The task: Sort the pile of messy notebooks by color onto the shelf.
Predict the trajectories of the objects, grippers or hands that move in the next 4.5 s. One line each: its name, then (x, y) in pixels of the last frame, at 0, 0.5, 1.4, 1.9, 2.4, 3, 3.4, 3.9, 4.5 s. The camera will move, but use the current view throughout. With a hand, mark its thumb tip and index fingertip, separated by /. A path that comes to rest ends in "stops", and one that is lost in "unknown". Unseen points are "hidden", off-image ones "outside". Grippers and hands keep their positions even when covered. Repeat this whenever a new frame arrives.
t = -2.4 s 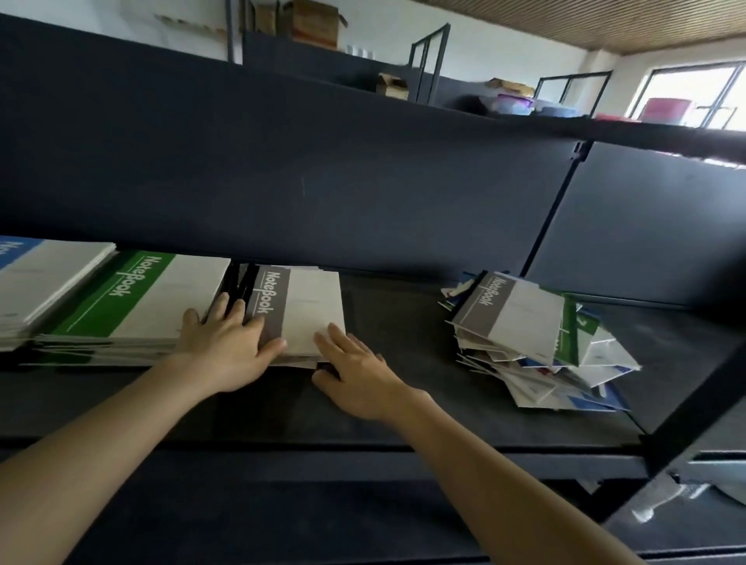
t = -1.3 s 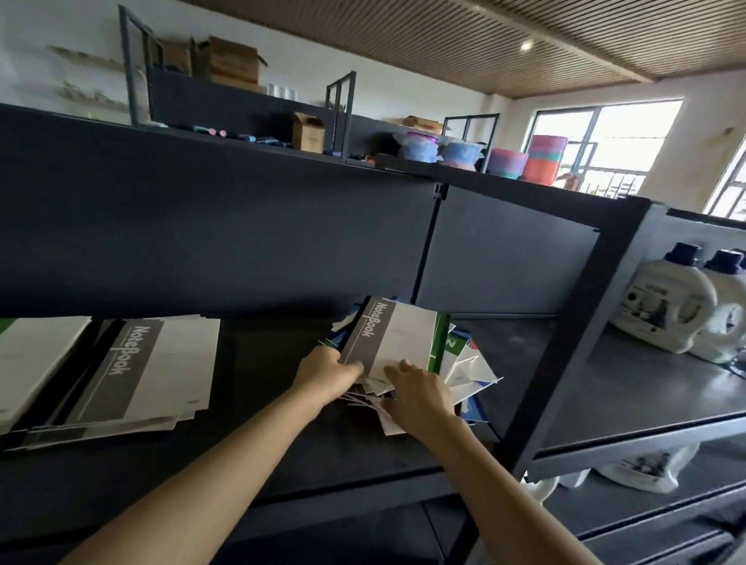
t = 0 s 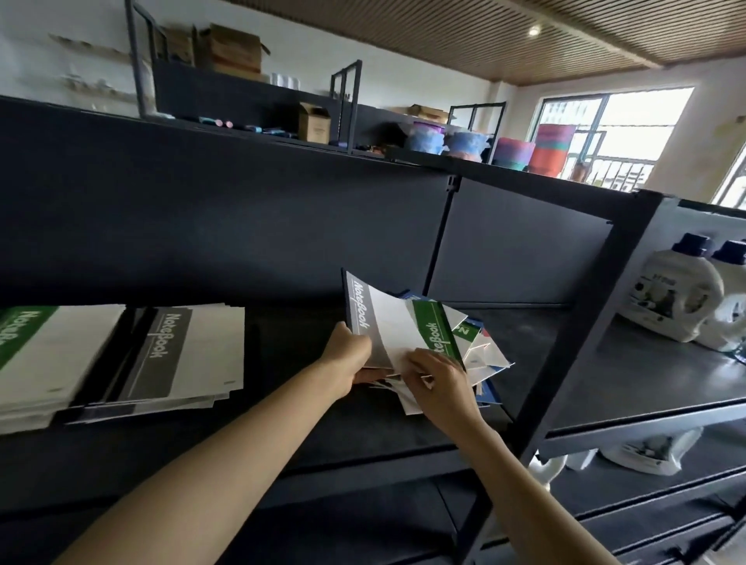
gray-striped notebook: (385, 326) (239, 345) (165, 347) stops
green-striped notebook: (431, 330) (431, 330) (431, 330) (431, 330) (431, 330) (420, 321) (347, 301) (323, 303) (174, 326)
left hand: (362, 347)/(360, 327) (194, 390)/(190, 344) (143, 398)/(156, 366) (162, 394)/(163, 376) (257, 377)/(256, 364) (343, 361)/(346, 350) (256, 283)/(302, 307) (260, 309)/(250, 297) (83, 355)/(102, 334)
right hand: (403, 374)/(404, 363) (243, 401)/(255, 363) (165, 392)/(184, 369) (178, 388)/(197, 366) (277, 356)/(287, 339) (415, 346)/(413, 340) (421, 309)/(409, 303) (361, 329)/(351, 289) (146, 374)/(146, 347)

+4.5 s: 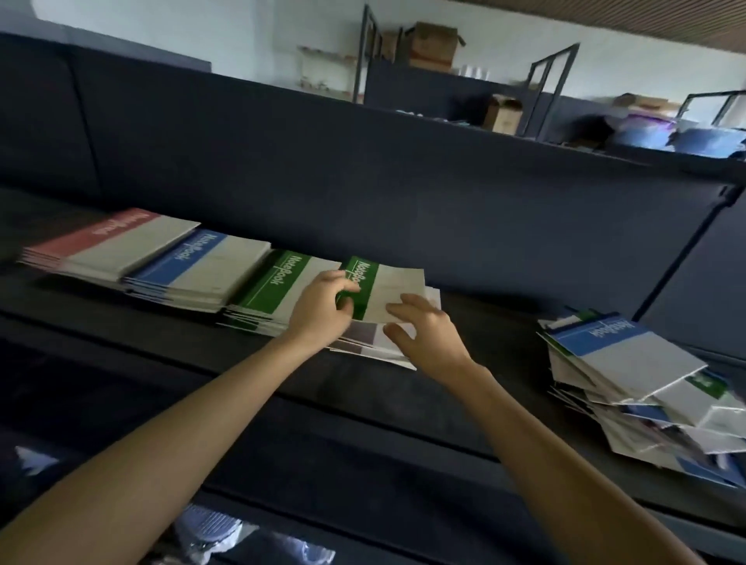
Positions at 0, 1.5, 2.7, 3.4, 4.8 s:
green-striped notebook: (382, 291) (315, 287) stops
blue-striped notebook: (624, 353) (624, 353) (628, 350) (607, 333) (241, 259)
left hand: (345, 299)/(356, 286) (411, 347)/(416, 317) (599, 351)/(577, 332) (569, 338)/(558, 329) (195, 271)/(195, 251)
right hand: (386, 327)/(384, 304) (430, 342)/(444, 328) (638, 374)/(635, 365) (591, 382)/(594, 375) (206, 290)/(228, 286)

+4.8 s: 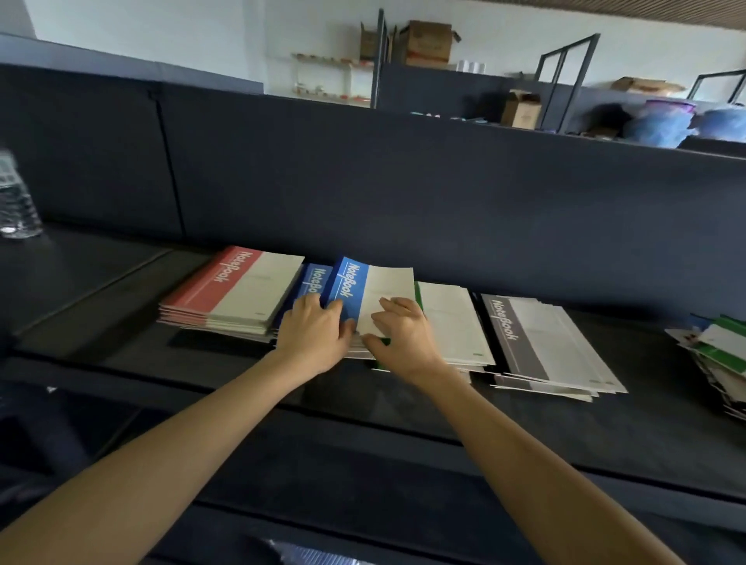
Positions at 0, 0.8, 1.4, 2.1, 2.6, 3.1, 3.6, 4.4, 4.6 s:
blue-striped notebook: (371, 296) (339, 294) stops
green-striped notebook: (723, 344) (723, 344) (723, 344) outside outside (685, 345) (566, 310) (433, 310) (430, 317)
left hand: (351, 318)/(338, 295) (378, 327)/(369, 319) (637, 379)/(625, 356) (737, 382)/(726, 365) (697, 334)/(695, 341) (663, 337)/(663, 335) (538, 311)/(531, 280) (434, 330)/(421, 324) (435, 331)/(422, 327)
right hand: (363, 337)/(374, 328) (393, 327)/(392, 314) (659, 378)/(655, 362) outside outside outside (595, 361)/(581, 325) (442, 349)/(441, 324) (445, 348)/(443, 325)

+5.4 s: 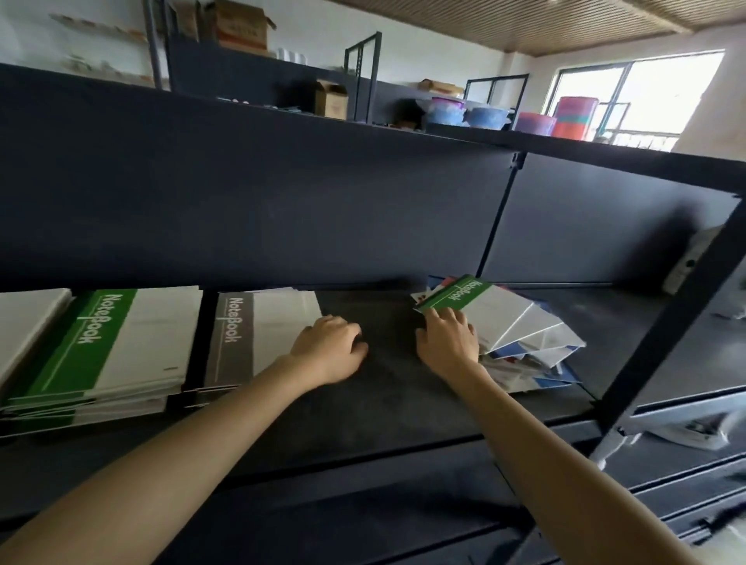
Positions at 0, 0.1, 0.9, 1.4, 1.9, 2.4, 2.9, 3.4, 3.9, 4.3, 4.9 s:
green-striped notebook: (480, 309) (480, 309) (491, 306) (478, 310) (438, 342) (312, 382) (163, 410) (52, 390) (91, 313) (111, 329) (125, 333)
left hand: (367, 340)/(358, 332) (380, 341)/(373, 331) (399, 360)/(396, 346) (407, 354)/(401, 342) (406, 367)/(412, 351) (296, 434)/(295, 395) (140, 483)/(129, 428) (20, 461)/(16, 392) (60, 356)/(57, 318) (82, 376)/(72, 342) (291, 335)/(280, 301)
right hand: (417, 326)/(426, 309) (435, 332)/(445, 314) (448, 323)/(454, 306) (465, 334)/(464, 317) (441, 385)/(433, 381) (349, 413)/(341, 392) (183, 495)/(186, 448) (59, 481)/(70, 442) (86, 368)/(113, 333) (101, 375)/(117, 352) (316, 333)/(316, 318)

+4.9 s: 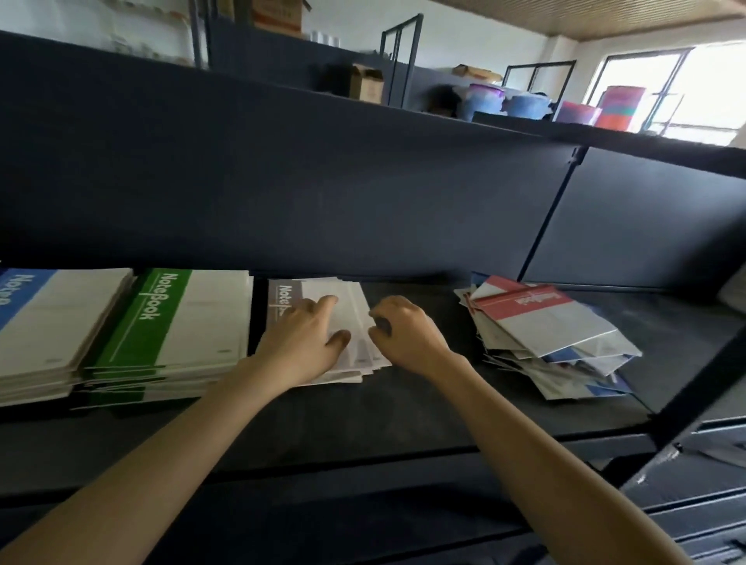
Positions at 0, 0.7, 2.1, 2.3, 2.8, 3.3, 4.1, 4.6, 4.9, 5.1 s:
red-striped notebook: (542, 318) (536, 312) (183, 296) (139, 312) (58, 302) outside outside stops
left hand: (349, 327)/(336, 292) (475, 348)/(460, 320) (114, 325)/(113, 271) (64, 332)/(78, 281) outside/(19, 312) outside outside (264, 376)/(283, 340) (398, 392)/(404, 356) (439, 388)/(444, 353)
right hand: (370, 326)/(368, 310) (517, 326)/(517, 318) (151, 361)/(158, 322) (73, 380)/(103, 338) (7, 362)/(31, 339) outside outside (297, 393)/(318, 374) (414, 407)/(432, 385) (454, 407)/(466, 391)

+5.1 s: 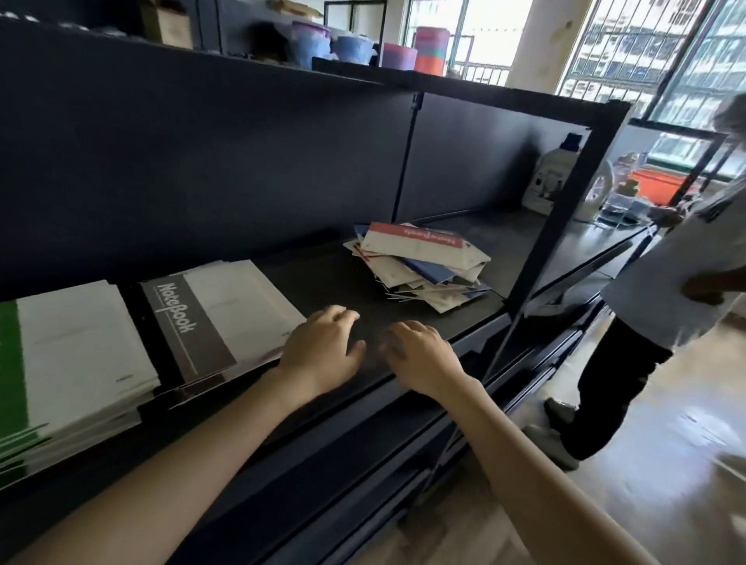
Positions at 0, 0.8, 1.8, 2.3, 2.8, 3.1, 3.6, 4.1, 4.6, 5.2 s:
red-striped notebook: (424, 246) (417, 237) (432, 267) (339, 309) outside hidden hidden outside outside hidden
left hand: (364, 334)/(358, 303) (373, 244)/(369, 247) (386, 295)/(370, 278) (281, 342)/(254, 335) outside unknown
right hand: (379, 344)/(383, 328) (394, 256)/(399, 245) (450, 282)/(434, 275) (344, 330)/(329, 297) outside unknown

